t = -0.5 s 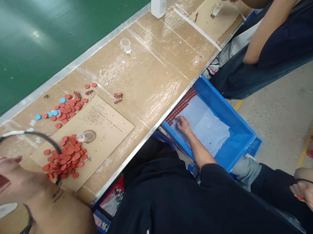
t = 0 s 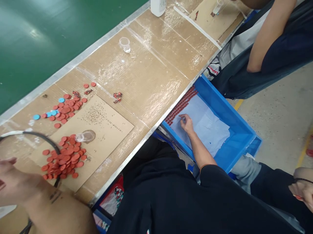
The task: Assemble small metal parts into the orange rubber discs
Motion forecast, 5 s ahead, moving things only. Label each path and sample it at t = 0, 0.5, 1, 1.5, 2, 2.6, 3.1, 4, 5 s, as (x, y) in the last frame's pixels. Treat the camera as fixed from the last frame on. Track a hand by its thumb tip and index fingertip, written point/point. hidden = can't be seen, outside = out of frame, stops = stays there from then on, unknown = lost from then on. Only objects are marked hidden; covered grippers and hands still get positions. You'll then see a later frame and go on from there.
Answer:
orange rubber disc: hidden hidden hidden hidden hidden (4, 158) (11, 150) (8, 152) outside
small reddish metal part: hidden hidden hidden hidden (101, 102) (65, 137) (66, 138) (71, 141) (31, 137)
right hand: (182, 119)/(180, 117) (140, 124)/(135, 125) (137, 117)/(134, 117) (120, 100)/(117, 100) (98, 100)/(97, 102) (67, 136)/(64, 139) (70, 137)/(63, 143) (74, 139)/(73, 144) (32, 136)/(30, 135)

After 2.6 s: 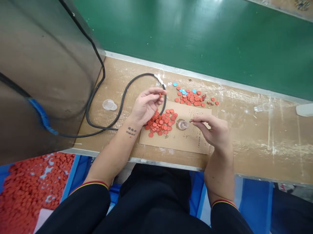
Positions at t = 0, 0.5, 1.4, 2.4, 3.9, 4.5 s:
orange rubber disc: (160, 95) (163, 93) (162, 93) (181, 111) (178, 107) (177, 106)
small reddish metal part: (192, 121) (191, 122) (186, 123) (212, 121) (197, 122) (184, 125)
left hand: (160, 96)/(160, 92) (162, 92)/(161, 89) (164, 92)/(162, 90) (184, 117)/(181, 107) (182, 113)/(178, 105) (182, 108)/(176, 102)
right hand: (193, 122)/(191, 121) (192, 123)/(187, 122) (188, 124)/(186, 126) (214, 122)/(218, 122) (198, 123)/(195, 123) (187, 127)/(183, 128)

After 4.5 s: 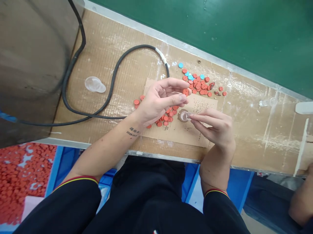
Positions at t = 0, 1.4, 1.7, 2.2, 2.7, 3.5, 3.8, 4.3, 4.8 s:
orange rubber disc: (185, 92) (198, 113) (202, 116) (200, 112) (199, 111) (201, 113) (200, 114) (203, 120) (203, 119)
small reddish metal part: (189, 116) (226, 120) (220, 119) (216, 118) (214, 117) (208, 117) (206, 116) (212, 122) (213, 121)
left hand: (193, 96)/(185, 88) (201, 122)/(198, 109) (205, 125)/(202, 112) (204, 121)/(198, 110) (202, 119)/(196, 105) (202, 122)/(199, 108) (202, 122)/(199, 109) (201, 129)/(204, 124) (201, 128)/(206, 122)
right hand: (191, 119)/(187, 120) (226, 122)/(234, 120) (223, 122)/(226, 117) (219, 126)/(217, 121) (210, 123)/(224, 118) (202, 123)/(213, 122) (201, 123)/(208, 122) (206, 126)/(228, 123) (208, 127)/(223, 124)

